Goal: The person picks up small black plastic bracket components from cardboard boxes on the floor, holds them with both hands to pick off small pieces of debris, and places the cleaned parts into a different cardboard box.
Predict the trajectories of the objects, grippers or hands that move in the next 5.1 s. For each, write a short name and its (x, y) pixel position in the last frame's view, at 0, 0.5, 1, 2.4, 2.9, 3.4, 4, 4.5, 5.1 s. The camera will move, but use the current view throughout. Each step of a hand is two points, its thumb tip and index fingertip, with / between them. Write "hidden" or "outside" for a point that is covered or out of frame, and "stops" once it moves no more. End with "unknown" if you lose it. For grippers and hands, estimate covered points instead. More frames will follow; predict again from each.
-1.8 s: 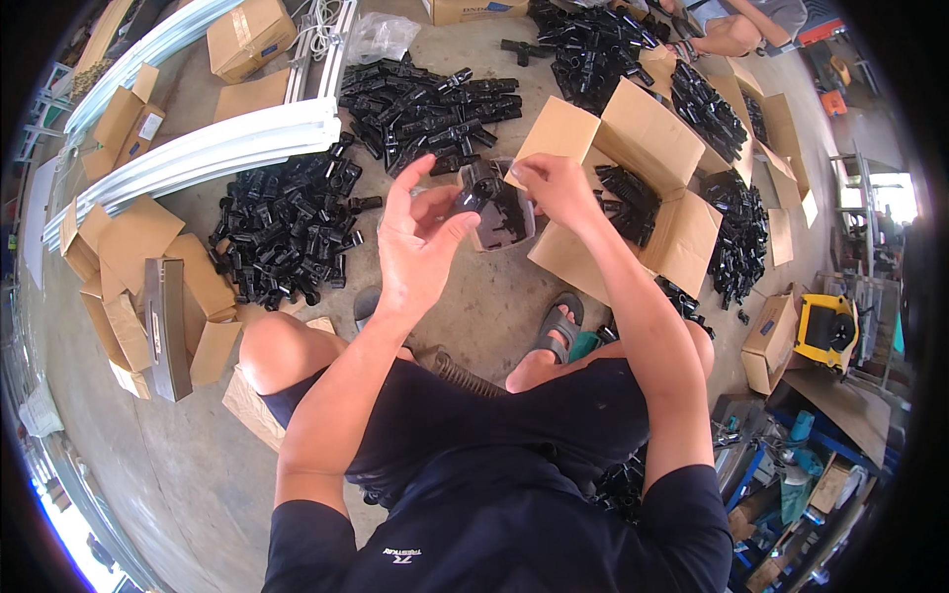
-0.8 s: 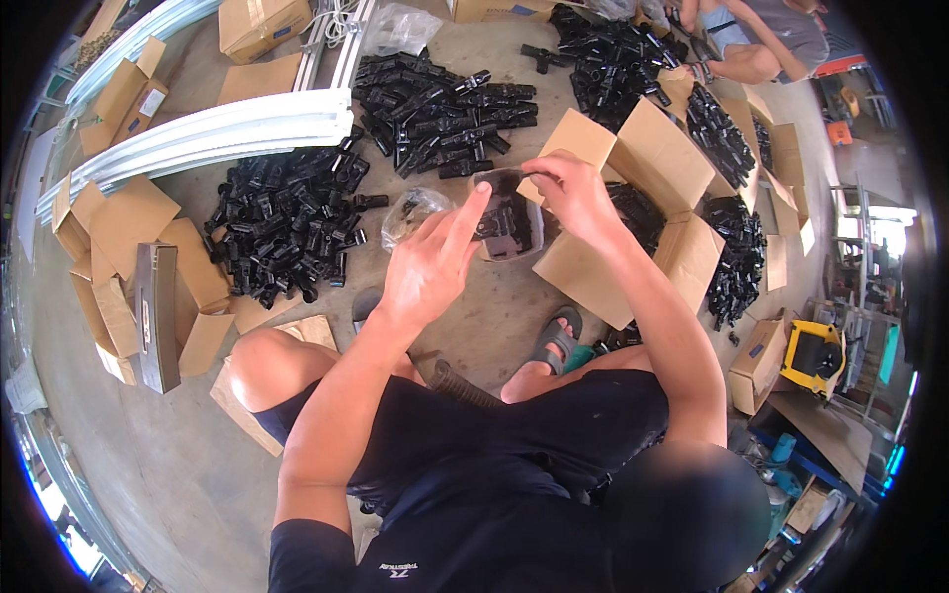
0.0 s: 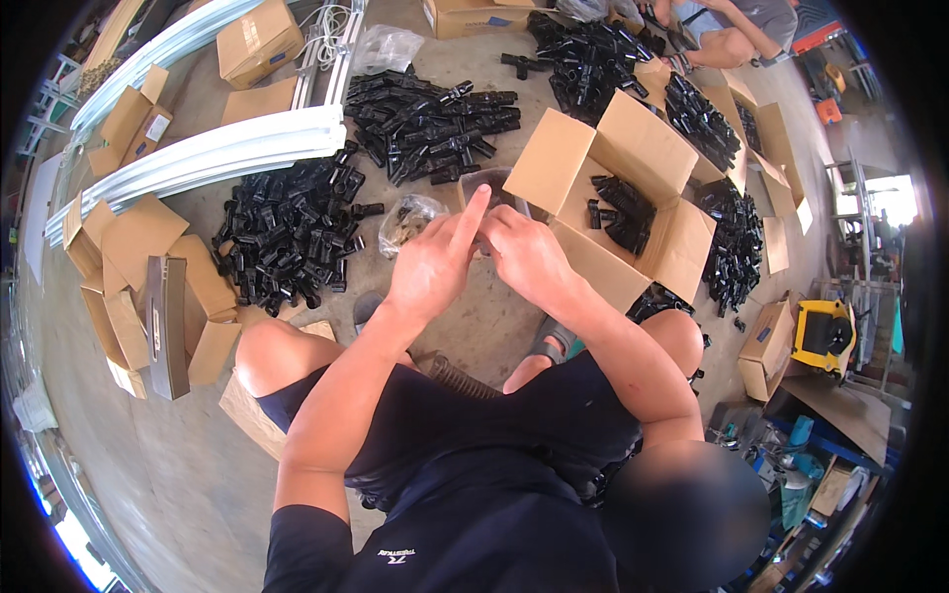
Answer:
black pipe joint bracket: (483, 230) (475, 222) (358, 167) (380, 236) (409, 225) (402, 228) (418, 232) (429, 230) (429, 234)
left hand: (469, 251)/(485, 187) (468, 243)/(474, 186) (349, 189)/(350, 175) (364, 258)/(371, 238) (398, 242)/(401, 227) (393, 245)/(395, 230) (407, 250)/(407, 235) (416, 244)/(417, 230) (418, 242)/(420, 229)
right hand: (495, 242)/(487, 230) (488, 227)/(479, 206) (435, 221)/(440, 223) (418, 241)/(410, 226) (434, 233)/(428, 223) (423, 235)/(420, 223) (425, 233)/(436, 235) (441, 234)/(449, 233) (435, 229)/(444, 230)

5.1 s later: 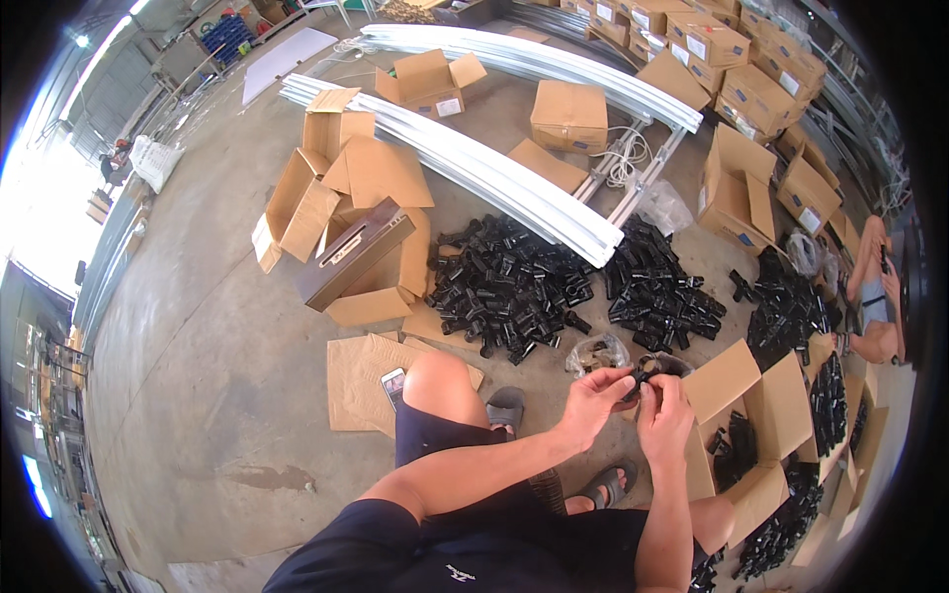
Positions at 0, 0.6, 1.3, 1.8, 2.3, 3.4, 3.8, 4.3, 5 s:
black pipe joint bracket: hidden hidden hidden hidden hidden hidden hidden (749, 404) (650, 404)
left hand: (626, 381)/(631, 374) (626, 383)/(632, 376) (624, 384)/(630, 379) (621, 385)/(627, 380) (579, 349)/(573, 339) (643, 430)/(644, 427) (641, 434)/(640, 431) (669, 404)/(676, 415) (643, 386)/(659, 381)
right hand: (650, 384)/(653, 388) (647, 384)/(653, 388) (648, 388)/(651, 393) (642, 387)/(646, 397) (732, 397)/(731, 405) (704, 449)/(713, 448) (712, 451)/(715, 454) (748, 417)/(751, 407) (651, 417)/(649, 407)

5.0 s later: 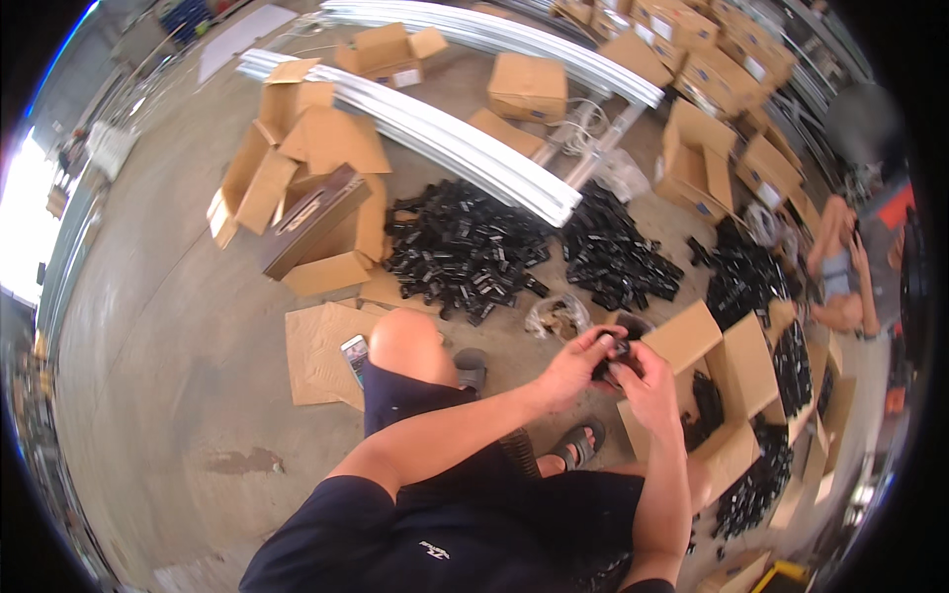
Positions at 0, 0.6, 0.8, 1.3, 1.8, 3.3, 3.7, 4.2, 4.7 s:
black pipe joint bracket: (614, 354) (610, 343) (622, 340) (620, 346) (629, 349) (628, 350) (635, 345) (626, 335) (610, 298)
left hand: (605, 336)/(621, 332) (599, 329)/(617, 332) (612, 348)/(623, 336) (610, 361)/(620, 335) (611, 369)/(623, 337) (610, 372)/(621, 345) (611, 369)/(625, 340) (606, 360)/(614, 324) (600, 321)/(584, 243)
right hand: (616, 367)/(613, 357) (618, 352)/(622, 338) (625, 350)/(628, 335) (623, 362)/(633, 335) (629, 360)/(640, 334) (628, 363)/(645, 332) (640, 351)/(649, 328) (638, 337)/(642, 316) (645, 295)/(631, 291)

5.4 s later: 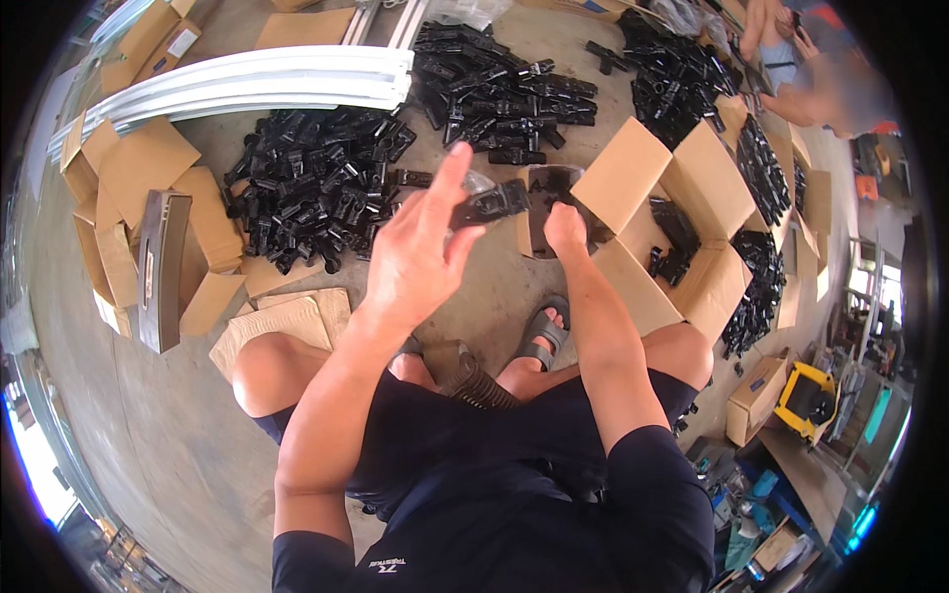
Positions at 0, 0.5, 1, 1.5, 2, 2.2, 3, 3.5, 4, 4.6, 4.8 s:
black pipe joint bracket: (492, 203) (503, 206) (525, 229) (512, 243) (502, 242) (502, 242) (402, 140) (392, 138) (473, 152) (509, 168) (520, 174)
left hand: (479, 232)/(457, 150) (480, 232)/(482, 158) (487, 253)/(515, 179) (486, 262)/(519, 190) (480, 258)/(512, 186) (478, 259)/(511, 187) (397, 178)/(389, 149) (383, 169)/(386, 148) (451, 183)/(455, 162) (491, 193)/(495, 169) (497, 190)/(502, 168)
right hand: (554, 213)/(556, 214) (541, 194)/(546, 193) (563, 225)/(558, 204) (526, 237)/(524, 227) (519, 248)/(506, 231) (518, 248)/(506, 230) (437, 246)/(441, 245) (421, 239)/(426, 233) (516, 169)/(508, 153) (541, 181)/(536, 164) (542, 179)/(538, 163)

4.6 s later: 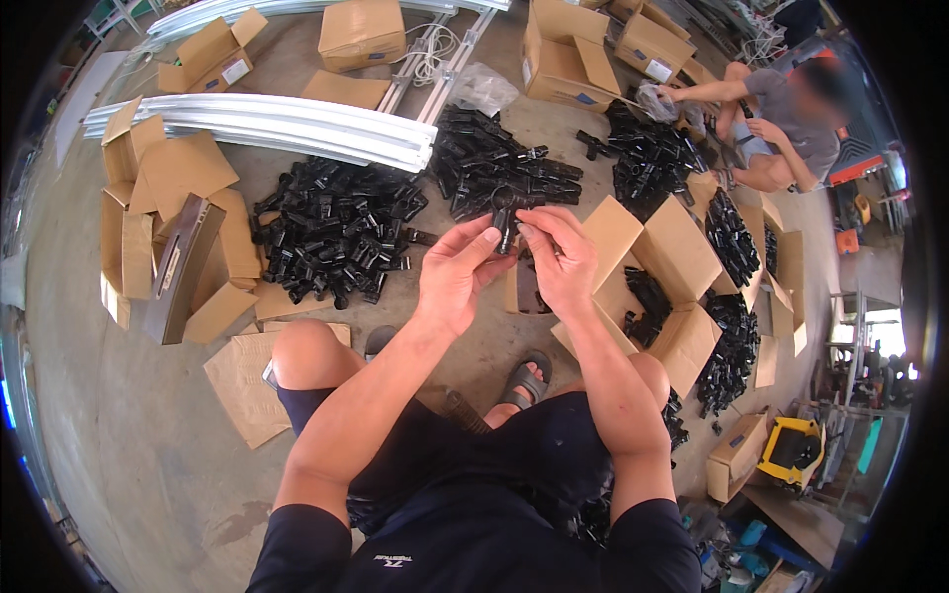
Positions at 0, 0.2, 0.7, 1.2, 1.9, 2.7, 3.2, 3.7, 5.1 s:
left hand: (490, 233)/(494, 218) (494, 232)/(498, 218) (494, 229)/(497, 215) (498, 238)/(500, 223) (502, 246)/(505, 232) (500, 239)/(501, 226) (500, 242)/(502, 227) (503, 244)/(505, 228) (465, 248)/(463, 231)
right hand: (526, 227)/(523, 213) (527, 226)/(525, 213) (531, 223)/(527, 210) (529, 229)/(531, 218) (522, 228)/(539, 241) (522, 233)/(532, 232) (523, 232)/(536, 236) (528, 232)/(539, 238) (635, 305)/(644, 308)

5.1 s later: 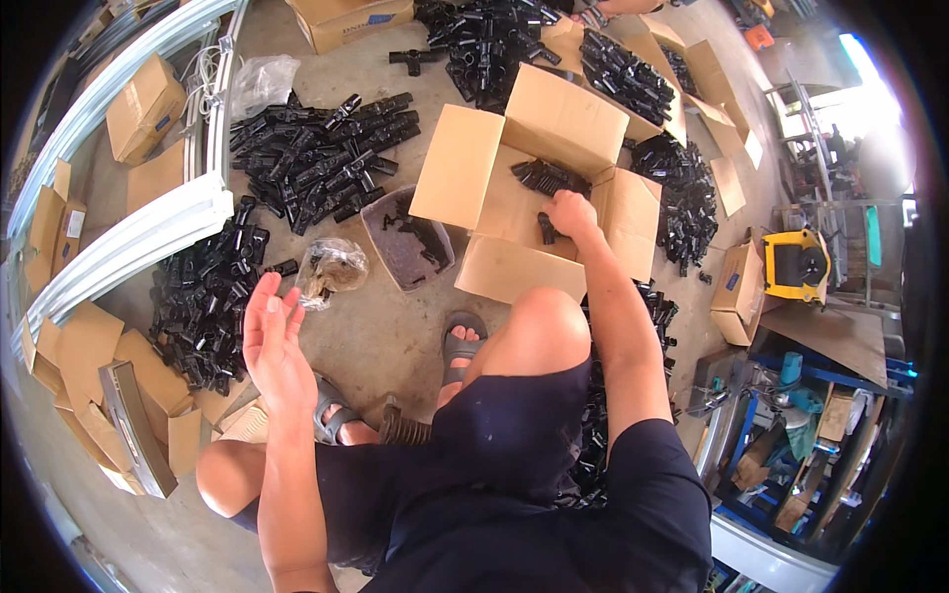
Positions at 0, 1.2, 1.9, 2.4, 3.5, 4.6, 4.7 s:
black bracket half: (547, 227) (474, 236) (358, 304) (334, 285) (278, 290) (274, 305) (274, 305)
black bracket half: hidden hidden (541, 226) (415, 212) (291, 282) (281, 296) (282, 296)
left hand: (270, 303)/(268, 278) (378, 273)/(406, 262) (330, 284)/(371, 282) (307, 282)/(345, 257) (279, 303)/(275, 268) (297, 321)/(279, 277) (298, 320)/(280, 278)
right hand: (541, 203)/(556, 200) (483, 213)/(479, 195) (538, 228)/(550, 216) (428, 212)/(393, 173) (294, 299)/(272, 245) (286, 323)/(260, 284) (287, 323)/(260, 284)

